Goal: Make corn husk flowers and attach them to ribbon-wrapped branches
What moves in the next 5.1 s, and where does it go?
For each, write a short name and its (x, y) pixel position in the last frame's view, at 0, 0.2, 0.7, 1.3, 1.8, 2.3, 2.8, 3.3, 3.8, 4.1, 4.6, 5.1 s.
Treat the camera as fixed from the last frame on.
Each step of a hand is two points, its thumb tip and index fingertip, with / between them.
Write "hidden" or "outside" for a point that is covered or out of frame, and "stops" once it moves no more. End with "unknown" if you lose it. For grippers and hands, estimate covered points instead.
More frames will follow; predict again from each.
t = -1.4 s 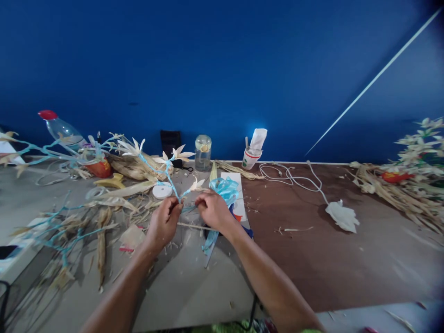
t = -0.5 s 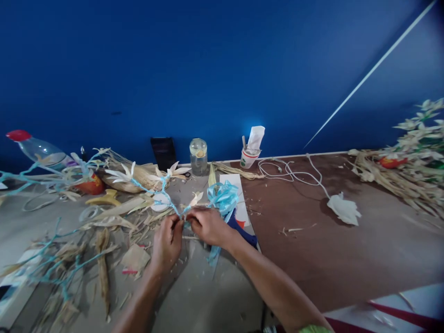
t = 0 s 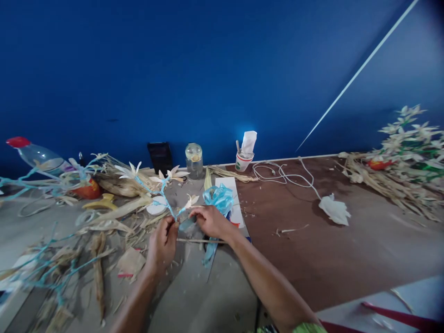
blue ribbon-wrapped branch with corn husk flowers: (164, 194) (164, 194) (163, 194) (163, 194) (147, 199) (160, 197) (165, 195) (151, 200) (127, 208) (123, 205) stops
left hand: (177, 223)/(177, 225) (176, 223)/(178, 223) (176, 223)/(177, 224) (178, 223)/(178, 225) (177, 221)/(174, 225) (178, 222)/(181, 218) (177, 223)/(176, 226) (174, 220)/(171, 232) (158, 217)/(154, 226) (153, 217)/(151, 228) (151, 218)/(151, 227) unknown
right hand: (199, 217)/(187, 219) (187, 228)/(182, 212) (185, 220)/(184, 226) (181, 232)/(189, 229) (184, 228)/(191, 233) (183, 226)/(190, 226) (177, 229)/(184, 229) (185, 229)/(186, 228) (167, 185)/(168, 175) (158, 178)/(165, 166) (151, 166)/(172, 156) (155, 168)/(174, 156)

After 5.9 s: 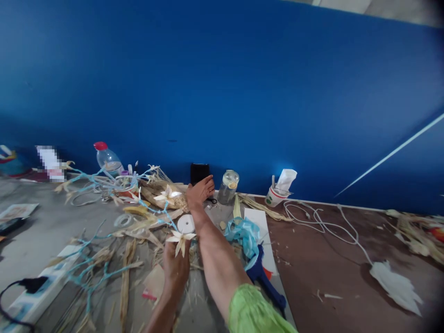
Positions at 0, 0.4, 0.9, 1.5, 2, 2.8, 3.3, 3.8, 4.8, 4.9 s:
right hand: (192, 184)/(212, 175) (191, 185)/(213, 175) (195, 204)/(193, 199) (200, 199)/(197, 196) (200, 215)/(194, 211) (199, 200)/(196, 195) (200, 206)/(197, 202) stops

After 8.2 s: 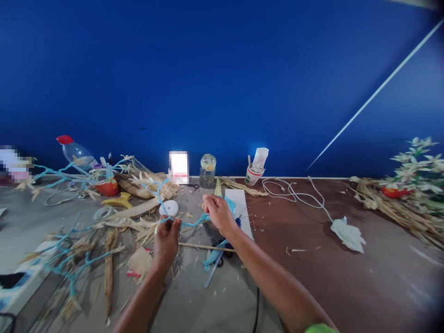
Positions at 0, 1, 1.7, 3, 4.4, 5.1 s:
blue ribbon-wrapped branch with corn husk flowers: (160, 197) (159, 198) hidden (160, 198) (173, 201) (176, 202)
loose light blue ribbon: (225, 209) (220, 213) (216, 215) stops
thin wooden stick: (205, 247) (205, 247) (205, 247) (205, 247) (191, 233) hidden
right hand: (206, 197)/(207, 210) (226, 214)/(225, 216) (243, 240)/(239, 235) (222, 259)/(219, 253) (197, 230)/(196, 233) (225, 243)/(223, 241)

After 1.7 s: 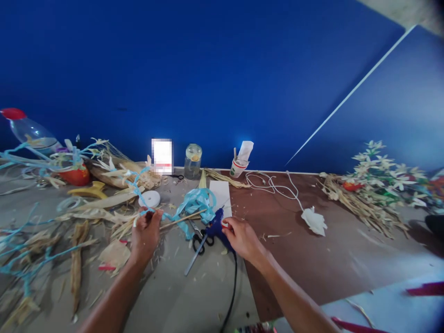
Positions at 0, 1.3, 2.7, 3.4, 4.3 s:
blue ribbon-wrapped branch with corn husk flowers: hidden (139, 187) (153, 191) stops
blue hot glue gun: (218, 228) (218, 228) (218, 228) (218, 228) (235, 227)
black-handled scissors: (201, 240) (199, 243) (190, 246) stops
thin wooden stick: (182, 219) (182, 219) (172, 223) hidden hidden
right hand: (225, 229)/(221, 225) (203, 248)/(200, 243) (179, 221)/(177, 224) (207, 233)/(204, 231) (242, 236)/(239, 231)

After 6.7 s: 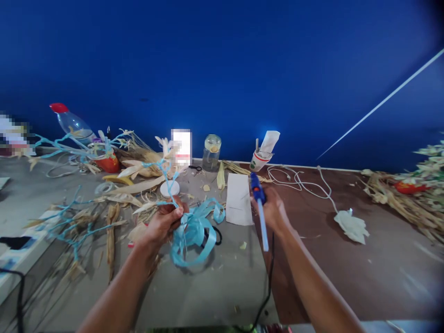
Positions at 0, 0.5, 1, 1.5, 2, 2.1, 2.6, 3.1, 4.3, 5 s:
blue ribbon-wrapped branch with corn husk flowers: (168, 181) (168, 176) (176, 177) (176, 177) (175, 176) (176, 176) (176, 176) (178, 176) (188, 184) (183, 180)
loose light blue ribbon: (195, 232) (192, 232) (192, 232) (191, 232) (191, 232) (192, 232) (192, 232) (194, 231) (191, 242) (192, 243)
blue hot glue gun: (257, 191) (225, 219) (217, 221) (216, 223) (218, 225) (221, 224) (218, 225) (244, 223) stops
left hand: (187, 209)/(182, 215) (185, 202)/(183, 209) (189, 205)/(186, 213) (189, 204)/(185, 213) (189, 204)/(183, 212) (190, 204)/(185, 213) (191, 204)/(185, 212) (190, 205)/(185, 212) (194, 208)/(192, 214) (196, 206)/(192, 199)
right hand: (254, 199)/(254, 197) (217, 234)/(213, 230) (210, 236)/(207, 230) (210, 236)/(212, 236) (212, 237)/(220, 243) (213, 236)/(220, 242) (213, 236)/(217, 241) (250, 233)/(247, 217) (200, 222)/(198, 224) (202, 218)/(202, 221)

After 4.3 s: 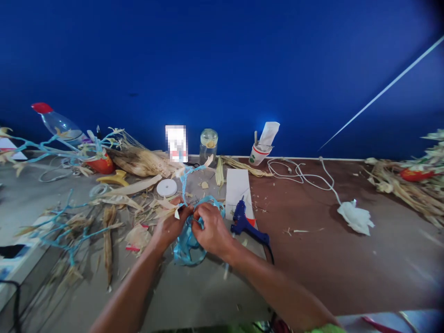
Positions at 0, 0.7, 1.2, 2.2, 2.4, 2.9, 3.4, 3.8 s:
blue ribbon-wrapped branch with corn husk flowers: (184, 182) (178, 179) (166, 182) (177, 182) (176, 184) (175, 181) (171, 192) (174, 193)
left hand: (191, 207)/(189, 213) (192, 206)/(188, 198) (193, 205)/(194, 209) (198, 212)/(193, 216) (195, 211)/(192, 212) (196, 206)/(193, 209) (189, 205)/(189, 209) (189, 207)/(191, 213)
right hand: (197, 221)/(195, 223) (199, 218)/(199, 221) (199, 216)/(198, 220) (197, 216)/(200, 222) (196, 216)/(196, 222) (197, 212)/(198, 219) (195, 213)/(201, 214) (197, 209)/(201, 214)

